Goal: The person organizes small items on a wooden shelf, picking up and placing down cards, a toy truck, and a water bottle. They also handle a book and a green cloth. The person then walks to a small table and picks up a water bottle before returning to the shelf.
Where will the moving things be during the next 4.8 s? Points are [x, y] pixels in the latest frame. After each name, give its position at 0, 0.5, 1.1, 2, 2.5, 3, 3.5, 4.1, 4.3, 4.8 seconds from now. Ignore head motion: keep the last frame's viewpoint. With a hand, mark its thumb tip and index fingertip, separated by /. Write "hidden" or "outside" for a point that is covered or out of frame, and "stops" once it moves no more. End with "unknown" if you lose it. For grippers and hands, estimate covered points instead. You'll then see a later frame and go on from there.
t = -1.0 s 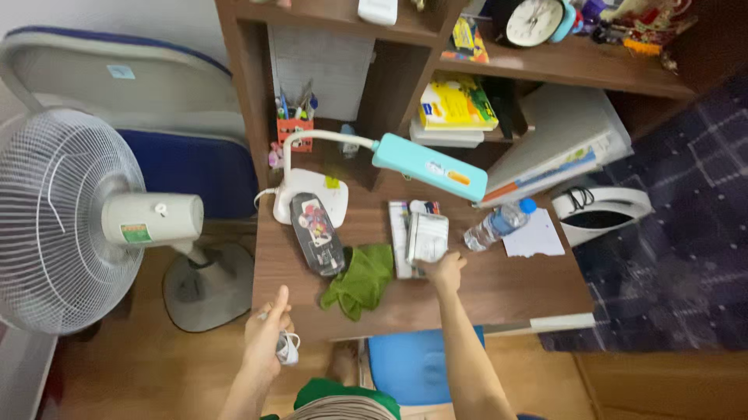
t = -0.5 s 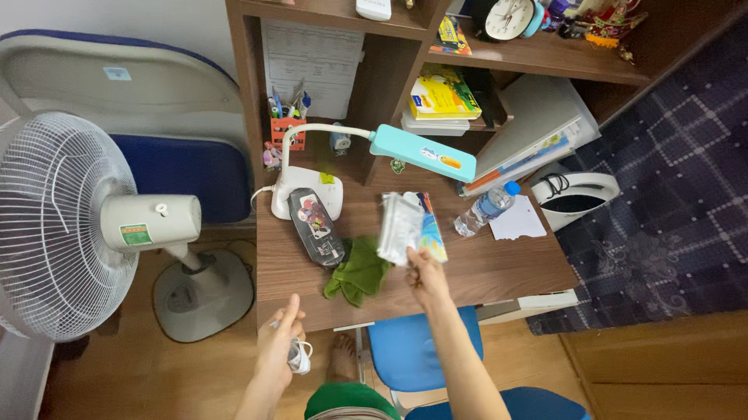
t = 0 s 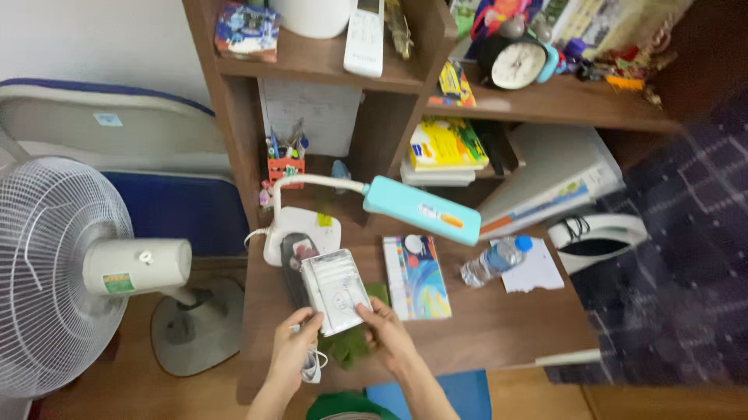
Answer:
clear plastic case: [337, 291] [320, 207] [298, 206] stops
colorful acrylic marker box: [416, 276] [416, 276] [416, 276] [410, 277] [408, 288] [418, 315] [519, 319] [500, 241] [502, 237] [501, 173]
white charger with coiled cable: [313, 365] [327, 325] [318, 299] [347, 317] hidden hidden hidden [438, 237] [425, 234] [396, 228]
left hand: [321, 315]/[325, 315] [325, 282]/[326, 287] [327, 261]/[327, 265] [367, 282]/[369, 285] [388, 270]/[384, 245] [422, 290]/[410, 274] [503, 260]/[490, 255] [494, 202]/[478, 199] [482, 185]/[466, 163] [433, 187]/[419, 171]
right hand: [359, 308]/[357, 311] [331, 228]/[330, 231] [356, 242]/[360, 236] [418, 296]/[425, 301] [425, 315]/[427, 315] [453, 337]/[451, 335] [558, 365]/[551, 357] [535, 270]/[523, 269] [536, 262]/[522, 263] [536, 192]/[520, 195]

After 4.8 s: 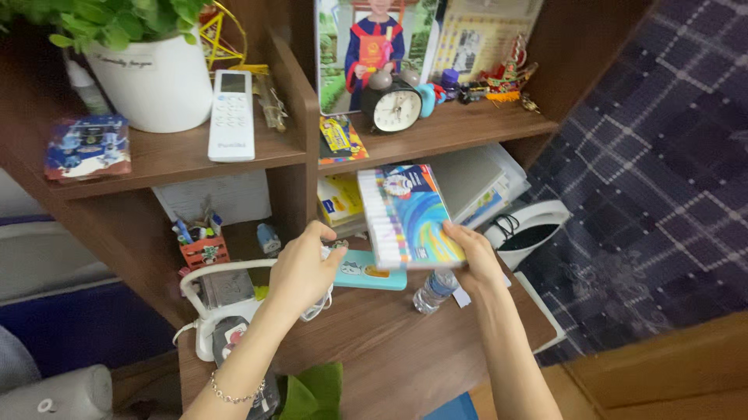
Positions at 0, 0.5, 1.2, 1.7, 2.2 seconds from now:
colorful acrylic marker box: [409, 216] [361, 191] [354, 189] stops
white charger with coiled cable: [317, 303] [321, 290] [321, 284] [320, 281] [337, 288]
left hand: [344, 250]/[329, 235] [343, 240]/[325, 221] [344, 236]/[323, 217] [343, 233]/[319, 209] [359, 243]/[361, 235]
right hand: [449, 223]/[438, 227] [384, 167]/[384, 170] [373, 191]/[391, 204] [371, 213]/[389, 199] [432, 240]/[441, 228]

